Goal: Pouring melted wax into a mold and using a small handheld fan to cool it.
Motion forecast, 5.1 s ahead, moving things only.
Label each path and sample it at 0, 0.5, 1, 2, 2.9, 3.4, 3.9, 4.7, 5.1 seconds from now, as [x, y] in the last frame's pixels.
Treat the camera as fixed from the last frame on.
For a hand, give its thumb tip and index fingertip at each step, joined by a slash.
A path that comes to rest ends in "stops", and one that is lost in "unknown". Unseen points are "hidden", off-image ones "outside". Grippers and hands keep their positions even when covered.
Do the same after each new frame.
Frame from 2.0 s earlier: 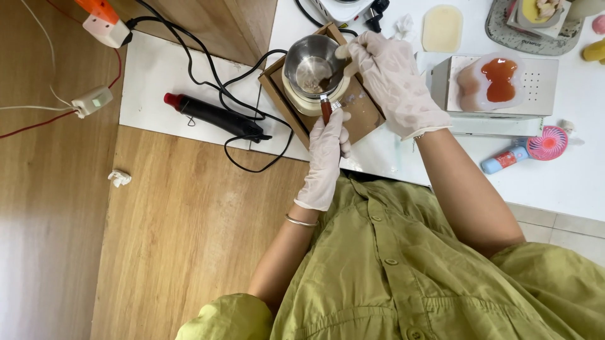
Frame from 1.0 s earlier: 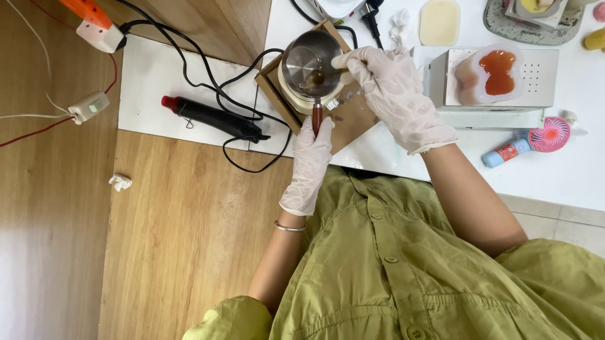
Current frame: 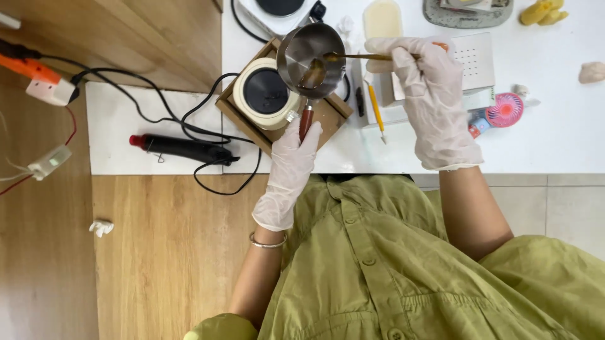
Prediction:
small steel saucepan with wooden handle: [311, 61] [421, 11] [436, 9] [441, 14] [435, 16] [437, 17] [439, 18] stops
long gold spoon: [376, 57] [483, 25] [495, 19] [498, 22] [511, 21] hidden hidden hidden hidden
left hand: [318, 127]/[314, 127] [395, 73]/[389, 67] [402, 64]/[387, 65] [405, 58]/[394, 53] [394, 59]/[384, 51] [393, 58]/[385, 49] [394, 56]/[386, 49] [397, 52]/[387, 47] [401, 50]/[390, 46]
right hand: [396, 48]/[379, 51] [525, 24]/[502, 15] [528, 17]/[507, 15] [526, 25]/[507, 14] [536, 25]/[516, 18] [543, 19]/[519, 18] [552, 25]/[523, 19] [549, 25]/[524, 20] [555, 36]/[530, 27]

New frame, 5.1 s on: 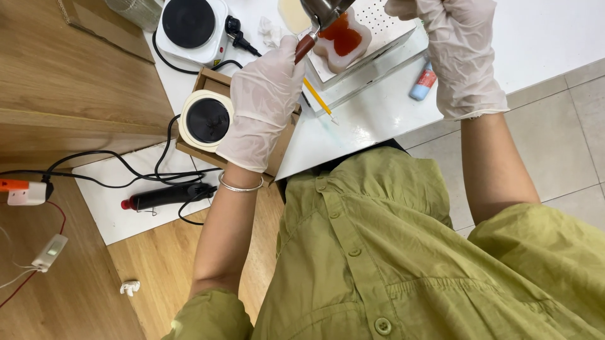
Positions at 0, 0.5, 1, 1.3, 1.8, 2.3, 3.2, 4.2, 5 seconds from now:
small steel saucepan with wooden handle: [329, 8] [330, 10] [332, 10] [334, 10] [331, 10] [334, 9] [343, 7] [238, 93] [156, 164]
long gold spoon: hidden hidden [385, 12] [386, 16] [394, 13] [399, 15] [391, 22] [283, 96] [175, 164]
crumpled white tissue: [268, 31] [268, 31] [268, 31] [268, 31] [268, 31] [268, 31] [268, 31] [268, 31] [288, 18]
left hand: [302, 54]/[292, 53] [303, 51]/[294, 51] [301, 53]/[293, 52] [304, 55]/[296, 52] [304, 49]/[294, 51] [304, 53]/[297, 50] [304, 58]/[299, 52] [268, 149]/[283, 150] [186, 210]/[211, 216]
right hand: outside outside outside/[403, 3] [410, 4]/[395, 2] [424, 2]/[410, 3] [434, 8]/[416, 9] [410, 23]/[401, 17] [314, 82]/[301, 85] [286, 29]/[287, 24]

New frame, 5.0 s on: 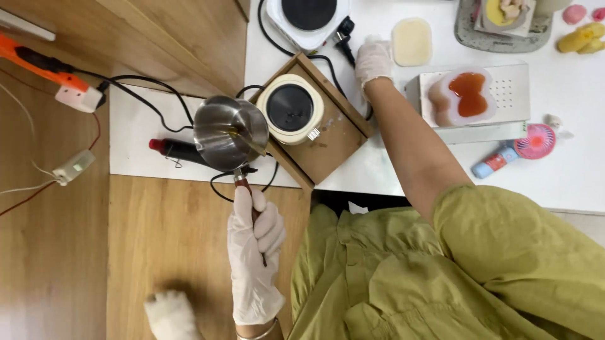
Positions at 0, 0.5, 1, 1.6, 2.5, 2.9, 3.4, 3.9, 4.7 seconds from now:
small steel saucepan with wooden handle: [231, 133] [226, 91] [236, 104] [198, 132] [204, 145] [205, 147] [214, 144] [218, 142] [224, 144]
long gold spoon: [248, 142] [193, 105] [205, 118] [180, 147] [183, 160] [183, 161] [191, 157] [194, 155] [202, 156]
crumpled white tissue: [372, 42] [268, 106] [280, 99] [290, 94] [285, 110] [299, 99] [288, 73] [300, 64] [303, 93]
left hand: [238, 191]/[259, 208] [240, 158]/[255, 183] [267, 170]/[273, 191] [236, 175]/[243, 198] [237, 190]/[242, 205] [238, 192]/[243, 205] [245, 191]/[249, 204] [246, 190]/[249, 205] [252, 192]/[256, 207]
right hand: [365, 49]/[367, 46] [277, 129]/[279, 79] [287, 66]/[244, 63] [299, 111]/[292, 107] [299, 113]/[292, 108] [309, 101]/[301, 98] [305, 85]/[296, 84] [309, 51]/[311, 44] [316, 95]/[310, 99]

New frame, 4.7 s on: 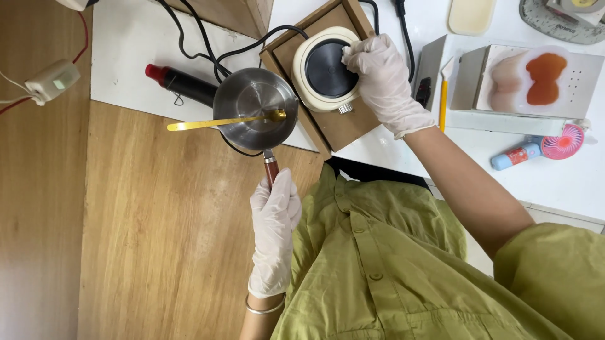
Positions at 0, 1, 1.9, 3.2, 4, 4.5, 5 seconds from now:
small steel saucepan with wooden handle: [255, 110] [287, 68] [272, 75] [242, 100] [257, 110] [256, 108] [272, 100]
long gold spoon: [227, 121] [265, 84] [250, 94] [214, 114] [236, 119] [232, 119] [247, 113]
crumpled white tissue: [351, 59] [354, 48] [348, 76] [273, 128] [284, 144] [330, 108] [325, 88]
left hand: [283, 172]/[286, 189] [316, 127]/[323, 109] [308, 130]/[321, 118] [266, 165]/[274, 188] [282, 176]/[286, 193] [286, 168]/[289, 184] [304, 170]/[308, 193]
right hand: [361, 64]/[356, 68] [360, 51]/[358, 58] [356, 76]/[349, 85] [297, 85]/[263, 89] [295, 104]/[266, 107] [339, 113]/[334, 91] [319, 99]/[327, 93]

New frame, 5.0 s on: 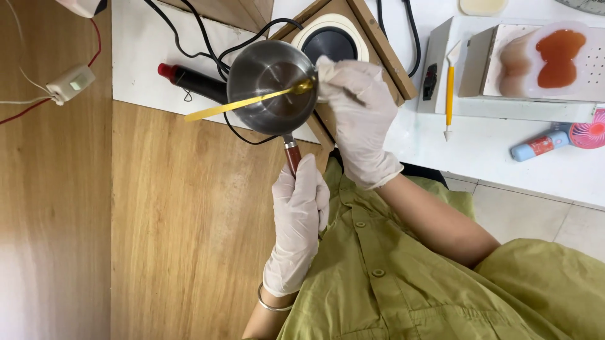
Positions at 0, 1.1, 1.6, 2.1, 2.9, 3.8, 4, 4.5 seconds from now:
small steel saucepan with wooden handle: [272, 88] [344, 139] [353, 96] [380, 98] [308, 34] [281, 38] stops
long gold spoon: [249, 101] [311, 131] [319, 94] [346, 98] [283, 43] [255, 33] stops
crumpled white tissue: [325, 74] [306, 101] [336, 145] [389, 153] [399, 132] outside outside [591, 133]
left hand: [308, 157]/[313, 179] [331, 212]/[330, 228] [356, 170]/[359, 168] [382, 174]/[386, 182] [334, 91]/[341, 110] [490, 104]/[473, 62] [552, 127]/[555, 90] [571, 147]/[585, 111]
right hand: [320, 85]/[327, 79] [313, 109]/[306, 106] [363, 120]/[348, 121] [390, 101]/[376, 101] [403, 139]/[403, 133] outside outside outside

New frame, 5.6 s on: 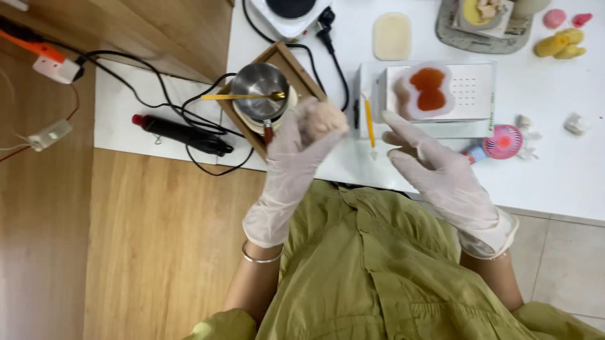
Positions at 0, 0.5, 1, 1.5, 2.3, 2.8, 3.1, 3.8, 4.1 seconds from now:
small steel saucepan with wooden handle: [260, 92] [260, 92] [260, 92] [260, 92] [260, 92] [242, 103] stops
long gold spoon: [243, 96] [243, 96] [210, 105] [197, 105] [221, 119] [257, 78] [270, 71] [267, 75] [265, 93]
pale pink wax lump: [324, 121] [248, 94] [244, 108] [244, 108] [244, 108] [244, 108] [242, 114] [236, 112] [247, 101]
left hand: [342, 138]/[326, 107] [252, 103]/[240, 76] [212, 100]/[187, 99] [187, 103]/[179, 105] [214, 153]/[204, 142] [244, 158]/[257, 161] [250, 153]/[264, 160] stops
right hand: [392, 160]/[388, 117] [338, 178]/[347, 175] [363, 172]/[370, 175] [380, 175]/[398, 189] [222, 132]/[220, 126] [227, 74]/[233, 76] [252, 57]/[250, 73] [252, 62]/[246, 76] [243, 82]/[239, 96]

